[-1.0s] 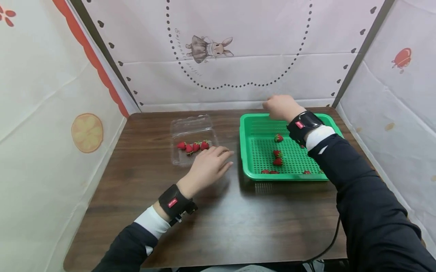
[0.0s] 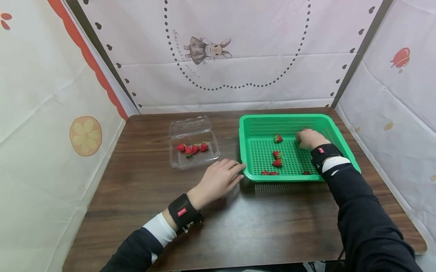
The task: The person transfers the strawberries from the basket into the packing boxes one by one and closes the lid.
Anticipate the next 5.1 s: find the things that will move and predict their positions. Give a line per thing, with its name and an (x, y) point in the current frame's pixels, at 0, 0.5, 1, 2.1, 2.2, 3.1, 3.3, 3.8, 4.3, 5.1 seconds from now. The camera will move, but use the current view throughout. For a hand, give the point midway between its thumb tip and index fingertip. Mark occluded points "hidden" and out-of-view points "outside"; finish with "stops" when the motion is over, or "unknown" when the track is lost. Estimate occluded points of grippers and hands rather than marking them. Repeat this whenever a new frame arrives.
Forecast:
red strawberry: hidden hidden hidden (271, 120) (262, 119) (193, 116) (187, 123) (175, 147) (176, 153) (175, 158)
left hand: (236, 171) (236, 170) (236, 171) (205, 168) (198, 168) (168, 166) (164, 167) (166, 168) stops
right hand: (289, 142) (290, 142) (289, 142) (259, 124) (251, 123) (186, 121) (180, 128) (172, 148) (171, 155) (171, 158)

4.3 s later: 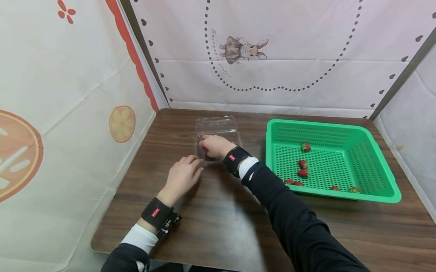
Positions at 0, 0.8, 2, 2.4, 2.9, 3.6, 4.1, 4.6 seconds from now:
left hand: (194, 164) (195, 165) (198, 163) (207, 161) (225, 158) (253, 166) (261, 176) (261, 177)
right hand: (197, 151) (196, 154) (196, 148) (204, 134) (238, 118) (287, 130) (293, 144) (293, 145)

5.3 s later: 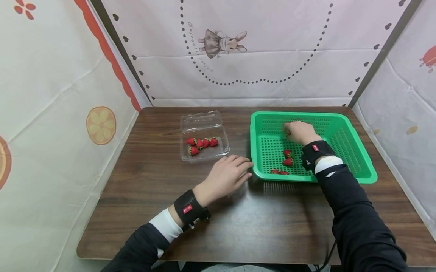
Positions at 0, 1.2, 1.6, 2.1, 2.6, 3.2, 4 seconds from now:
red strawberry: (287, 133) (236, 115) (214, 120) (204, 130) (201, 141) (201, 149) (202, 150)
left hand: (243, 169) (207, 152) (191, 153) (182, 157) (183, 159) stops
right hand: (275, 135) (224, 117) (204, 123) (193, 133) (194, 141) (192, 148) (192, 149)

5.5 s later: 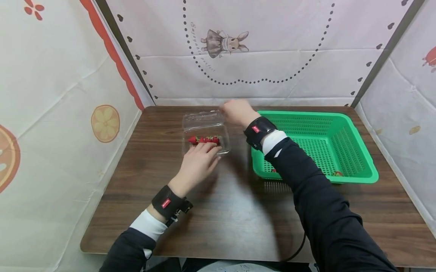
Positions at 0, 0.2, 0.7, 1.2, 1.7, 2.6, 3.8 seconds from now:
red strawberry: (288, 152) (288, 152) (288, 152) (288, 152) (288, 152) (287, 152) (270, 112)
left hand: (212, 152) (219, 153) (238, 160) (246, 166) (247, 170) (247, 169) (211, 161)
right hand: (216, 116) (229, 112) (254, 117) (270, 137) (276, 153) (276, 153) (262, 116)

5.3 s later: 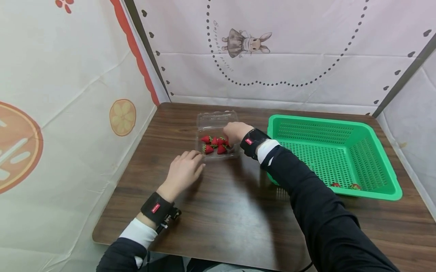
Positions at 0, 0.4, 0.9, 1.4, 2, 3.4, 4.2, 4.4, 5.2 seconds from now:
left hand: (196, 161) (197, 161) (197, 162) (198, 161) (208, 156) (251, 163) (262, 170) stops
right hand: (223, 143) (222, 146) (222, 146) (221, 144) (219, 131) (294, 147) (292, 167) stops

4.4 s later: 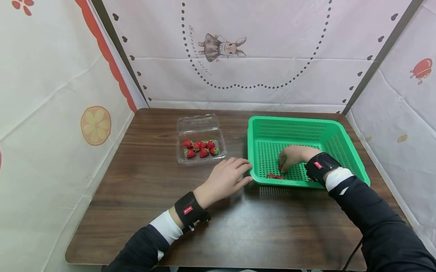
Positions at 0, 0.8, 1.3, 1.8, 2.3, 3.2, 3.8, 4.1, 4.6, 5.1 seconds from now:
red strawberry: (282, 166) (282, 165) (283, 155) (278, 139) (266, 127) (215, 122) (194, 136) (190, 142) hidden hidden
left hand: (243, 172) (243, 172) (229, 168) (207, 162) (186, 160) (177, 162) (177, 165) stops
right hand: (272, 168) (272, 169) (273, 162) (264, 145) (253, 133) (207, 131) (187, 141) (186, 147) (184, 153) (184, 153)

